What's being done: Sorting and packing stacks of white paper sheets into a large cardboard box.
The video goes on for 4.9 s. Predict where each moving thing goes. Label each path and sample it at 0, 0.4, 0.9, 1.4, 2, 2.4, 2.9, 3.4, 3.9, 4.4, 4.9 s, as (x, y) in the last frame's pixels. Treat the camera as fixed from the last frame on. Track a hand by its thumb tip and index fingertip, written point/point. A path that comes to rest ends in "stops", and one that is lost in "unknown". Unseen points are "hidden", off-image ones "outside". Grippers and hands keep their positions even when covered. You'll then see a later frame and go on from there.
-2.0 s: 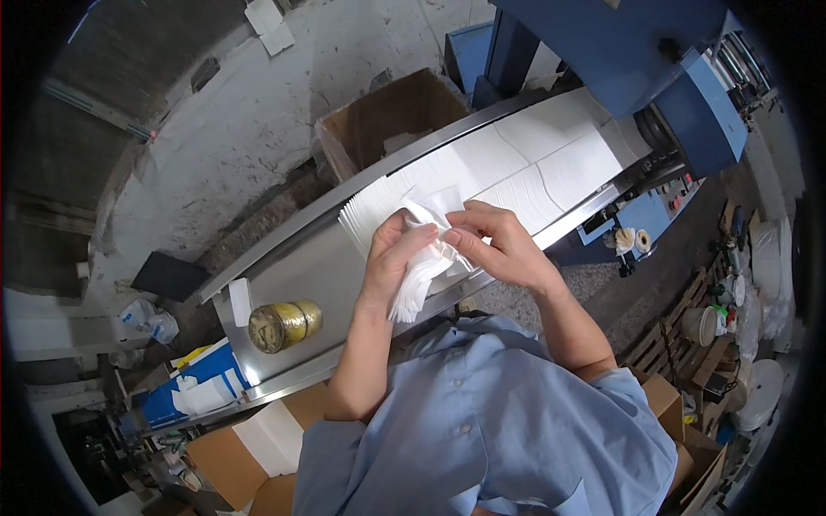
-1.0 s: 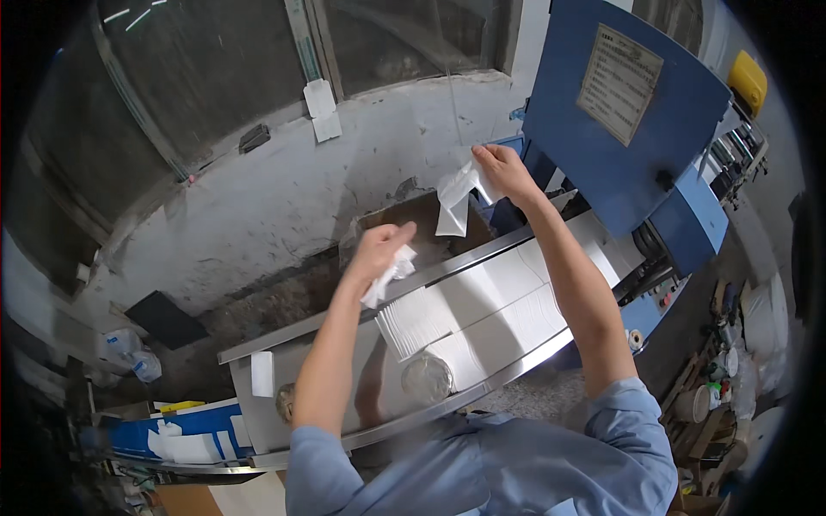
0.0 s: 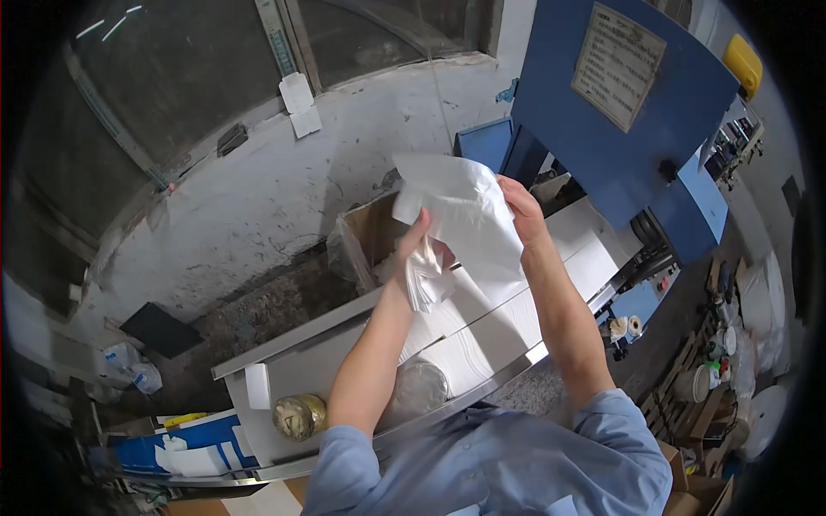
crumpled bunch of white tissues: (427, 275) (402, 277) (372, 263) (368, 263) (370, 280) (358, 271) (393, 207) (447, 175) (418, 150) hidden hidden
large unfolded white tissue sheet: (465, 215) (458, 219) (443, 202) (450, 221) (448, 219) (436, 209) (403, 202) (447, 197) (431, 184) (437, 216) hidden
left hand: (419, 200)/(459, 202) (432, 234)/(435, 215) (393, 215)/(392, 211) (374, 213)/(378, 221) (386, 224)/(389, 238) (369, 216)/(374, 227) (366, 178)/(380, 182) (341, 317)/(337, 318) (365, 332)/(367, 337) (401, 318)/(365, 312) (412, 323)/(375, 307)
right hand: (499, 183)/(481, 183) (507, 195)/(483, 206) (491, 180)/(485, 192) (506, 181)/(495, 189) (506, 182)/(495, 186) (495, 172)/(493, 185) (383, 227)/(385, 198) (440, 168)/(447, 156) (419, 176)/(426, 159) (425, 282)/(420, 246) (429, 342)/(421, 292)

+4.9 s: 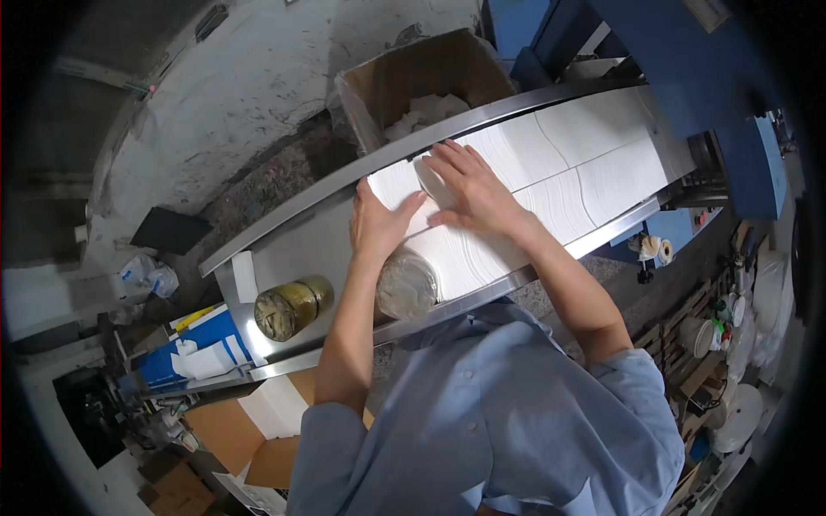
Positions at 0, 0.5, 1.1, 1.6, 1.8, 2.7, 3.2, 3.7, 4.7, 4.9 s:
yellow tape-wrapped cylindrical weight: (292, 307) (292, 307) (292, 307) (316, 240) (331, 230) stops
grey tape-wrapped cylindrical weight: (405, 285) (405, 285) (405, 285) (405, 285) (405, 285) (384, 299) (384, 296) stops
left hand: (417, 196)/(374, 176) (409, 198)/(367, 177) (281, 280)/(249, 274) (321, 250)/(283, 244) (364, 259)/(314, 242) (403, 312)/(361, 271) (413, 305)/(366, 267) (415, 303)/(367, 264) unknown
right hand: (436, 221)/(429, 158) (440, 209)/(434, 150) (395, 208)/(390, 151) (407, 196)/(411, 151) (477, 218)/(484, 201) (469, 280)/(471, 271) (461, 274)/(465, 266) (465, 268)/(469, 262) (464, 261)/(470, 256) (467, 258)/(472, 253)

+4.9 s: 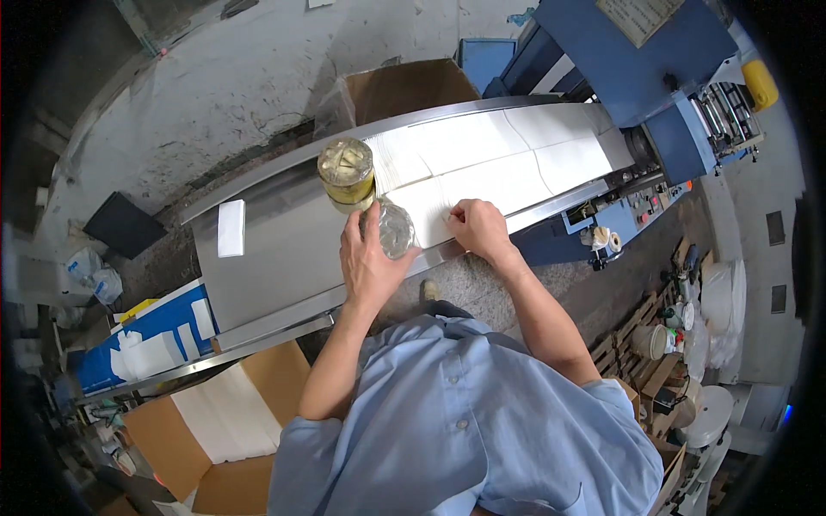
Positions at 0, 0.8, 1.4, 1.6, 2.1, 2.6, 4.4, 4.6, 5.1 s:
grey tape-wrapped cylindrical weight: (394, 228) (389, 231) (388, 231) (388, 231) (387, 231) (377, 230) stops
bundle of folded white tissues: hidden (444, 204) (440, 202) (440, 202) (481, 171) (475, 206) (389, 216) (411, 223) (354, 245)
single folded white tissue: hidden hidden hidden hidden hidden hidden (465, 194) (489, 182) (397, 245)
right hand: (456, 219)/(459, 218) (454, 220)/(457, 214) (446, 218)/(458, 214) (446, 220)/(455, 216) (496, 179)/(497, 182) (501, 209)/(482, 202) (489, 199)/(489, 202) (510, 196)/(508, 199) (444, 233)/(457, 216)

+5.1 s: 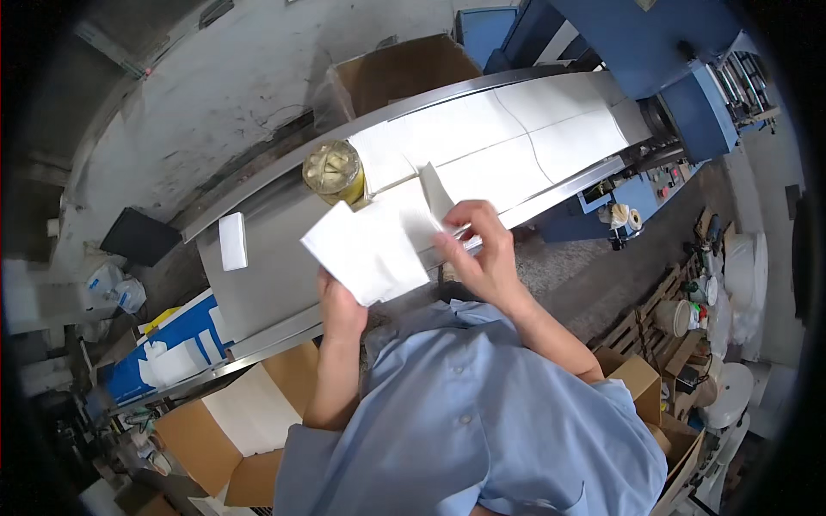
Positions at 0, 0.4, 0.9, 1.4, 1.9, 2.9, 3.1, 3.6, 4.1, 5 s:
grey tape-wrapped cylindrical weight: (365, 240) (365, 240) (365, 240) (365, 240) (365, 240) (365, 240) (356, 246) (338, 257) (332, 260) (345, 251)
bundle of folded white tissues: (348, 252) (292, 184) (322, 61) hidden hidden hidden hidden hidden hidden hidden
single folded white tissue: (394, 248) (342, 177) (366, 65) hidden hidden hidden hidden hidden hidden hidden
short stack of folded white tissues: (407, 210) (407, 210) (407, 210) (396, 201) (366, 214) (367, 216) (384, 230) (384, 230) (378, 220) (389, 230)
left hand: (345, 252)/(348, 230) (290, 182)/(293, 171) (319, 50)/(343, 41) (443, 230)/(436, 225) (406, 244)/(397, 236) (415, 230)/(418, 216) (368, 220)/(358, 201) (343, 244)/(315, 225) (423, 263)/(412, 249) (356, 243)/(317, 221)
right hand: (439, 236)/(452, 216) (445, 216)/(453, 195) (444, 222)/(450, 205) (445, 219)/(450, 199) (437, 224)/(447, 199) (437, 237)/(446, 199) (443, 235)/(451, 199) (442, 242)/(447, 202) (451, 230)/(455, 198) (434, 244)/(443, 208)

